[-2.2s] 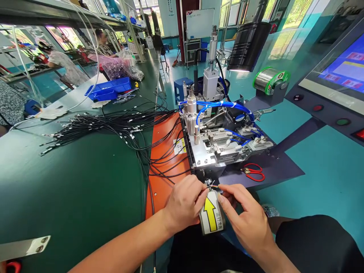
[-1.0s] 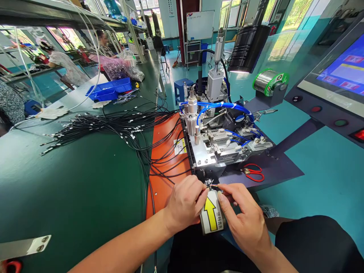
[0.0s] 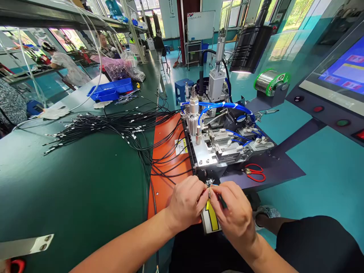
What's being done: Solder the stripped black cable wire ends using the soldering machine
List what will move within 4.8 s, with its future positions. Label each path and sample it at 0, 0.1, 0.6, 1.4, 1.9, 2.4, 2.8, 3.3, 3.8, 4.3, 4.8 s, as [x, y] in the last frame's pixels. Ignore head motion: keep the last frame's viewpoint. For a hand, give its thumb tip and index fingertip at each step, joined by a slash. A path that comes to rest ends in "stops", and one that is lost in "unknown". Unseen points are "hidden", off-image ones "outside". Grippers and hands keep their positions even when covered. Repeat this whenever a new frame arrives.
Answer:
left hand: [208, 190]/[205, 196] [207, 190]/[205, 194] [208, 190]/[206, 195] [208, 190]/[206, 194] [207, 190]/[205, 194] [207, 190]/[205, 195] [207, 189]/[205, 194] [208, 190]/[206, 195] [209, 191]/[207, 196] [209, 191]/[208, 195] [201, 189]/[209, 185]
right hand: [214, 193]/[210, 194] [216, 192]/[213, 194] [221, 183]/[216, 191] [221, 182]/[216, 186] [216, 186]/[212, 188] [215, 186]/[212, 190] [214, 185]/[210, 184] [210, 183]/[208, 184] [217, 177]/[221, 191] [216, 178]/[217, 189] [216, 177]/[214, 183]

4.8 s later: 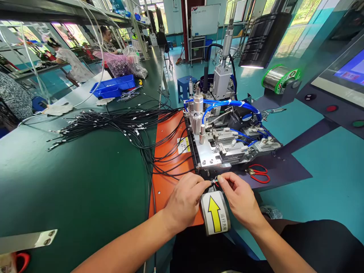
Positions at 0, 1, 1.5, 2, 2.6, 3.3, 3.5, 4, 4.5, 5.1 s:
right hand: [219, 177]/[217, 183] [218, 177]/[216, 182] [218, 177]/[216, 182] [218, 176]/[216, 183] [218, 176]/[216, 183] [218, 181]/[216, 190] [216, 182]/[216, 192] [219, 180]/[218, 186] [219, 176]/[216, 178] [217, 176]/[218, 184]

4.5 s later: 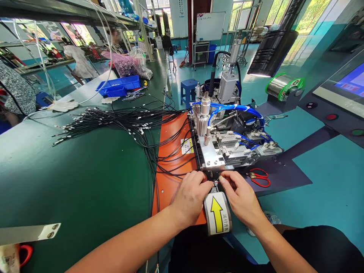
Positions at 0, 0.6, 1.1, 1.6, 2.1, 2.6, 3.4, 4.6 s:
black cable with stripped wire ends: hidden hidden hidden hidden [153, 209] [180, 204] [218, 187] [220, 188]
left hand: [210, 187]/[213, 187] [206, 187]/[209, 188] [203, 186]/[206, 188] [201, 186]/[203, 189] [174, 157]/[177, 160] [183, 177]/[190, 178] [217, 192]/[218, 193] [218, 192]/[218, 193]
right hand: [223, 177]/[219, 179] [220, 177]/[220, 185] [220, 177]/[219, 185] [219, 176]/[219, 186] [179, 256]/[182, 259] [186, 225]/[186, 237] [232, 196]/[230, 188] [231, 183]/[225, 186]

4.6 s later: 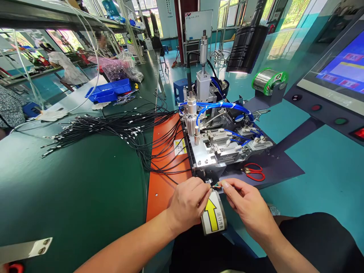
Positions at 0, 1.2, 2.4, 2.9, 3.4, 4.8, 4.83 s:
left hand: [210, 191]/[211, 193] [210, 190]/[209, 192] [210, 190]/[209, 193] [202, 188]/[209, 184] [200, 188]/[207, 183] [201, 187]/[207, 186] [201, 188]/[206, 186]
right hand: [222, 182]/[218, 184] [216, 189]/[211, 188] [218, 182]/[217, 188] [216, 177]/[214, 183] stops

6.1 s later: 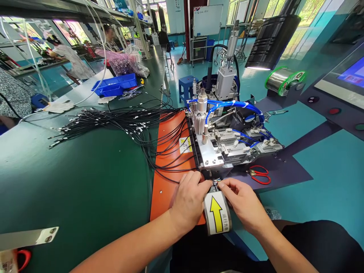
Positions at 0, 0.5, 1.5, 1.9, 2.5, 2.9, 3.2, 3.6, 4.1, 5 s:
black cable with stripped wire ends: [214, 183] [214, 183] [214, 182] [210, 182] [209, 183] [185, 177] [185, 177] [185, 177] hidden hidden
black cable with stripped wire ends: hidden hidden hidden hidden hidden [141, 255] [147, 219] [168, 207] [219, 192] [222, 184]
left hand: [206, 188]/[211, 186] [205, 188]/[211, 186] [206, 189]/[212, 185] [201, 186]/[203, 189] [199, 188]/[201, 190] [166, 168]/[175, 167] [146, 204]/[148, 196] [167, 198]/[168, 196] [209, 194]/[215, 195] [219, 190]/[218, 193]
right hand: [219, 182]/[218, 191] [220, 180]/[222, 190] [218, 175]/[218, 184] [219, 176]/[218, 185] [219, 176]/[219, 186] [236, 196]/[234, 200] [242, 215]/[243, 218] [213, 247]/[203, 226] [224, 207]/[218, 188] [230, 191]/[225, 185]

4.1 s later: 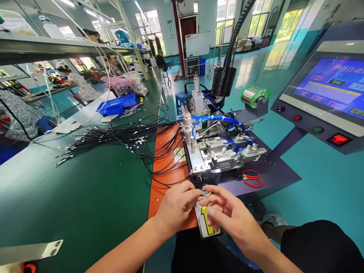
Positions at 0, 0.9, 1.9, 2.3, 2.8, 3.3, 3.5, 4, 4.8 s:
black cable with stripped wire ends: [203, 193] [208, 187] [207, 186] [207, 186] [208, 187] [208, 187] [208, 187] [204, 184] [203, 185]
left hand: [198, 196]/[204, 198] [207, 193]/[208, 197] [207, 193]/[207, 196] [207, 192]/[207, 197] [206, 192]/[208, 196] [206, 193]/[208, 195] [207, 193]/[208, 196] [199, 190]/[205, 187] [196, 192]/[203, 189]
right hand: [210, 206]/[206, 190] [216, 192]/[214, 189] [215, 194]/[212, 189] [215, 193]/[213, 189] [215, 189]/[214, 194] [213, 181]/[220, 194] [213, 182]/[217, 193] [210, 181]/[212, 189] [210, 181]/[209, 188]

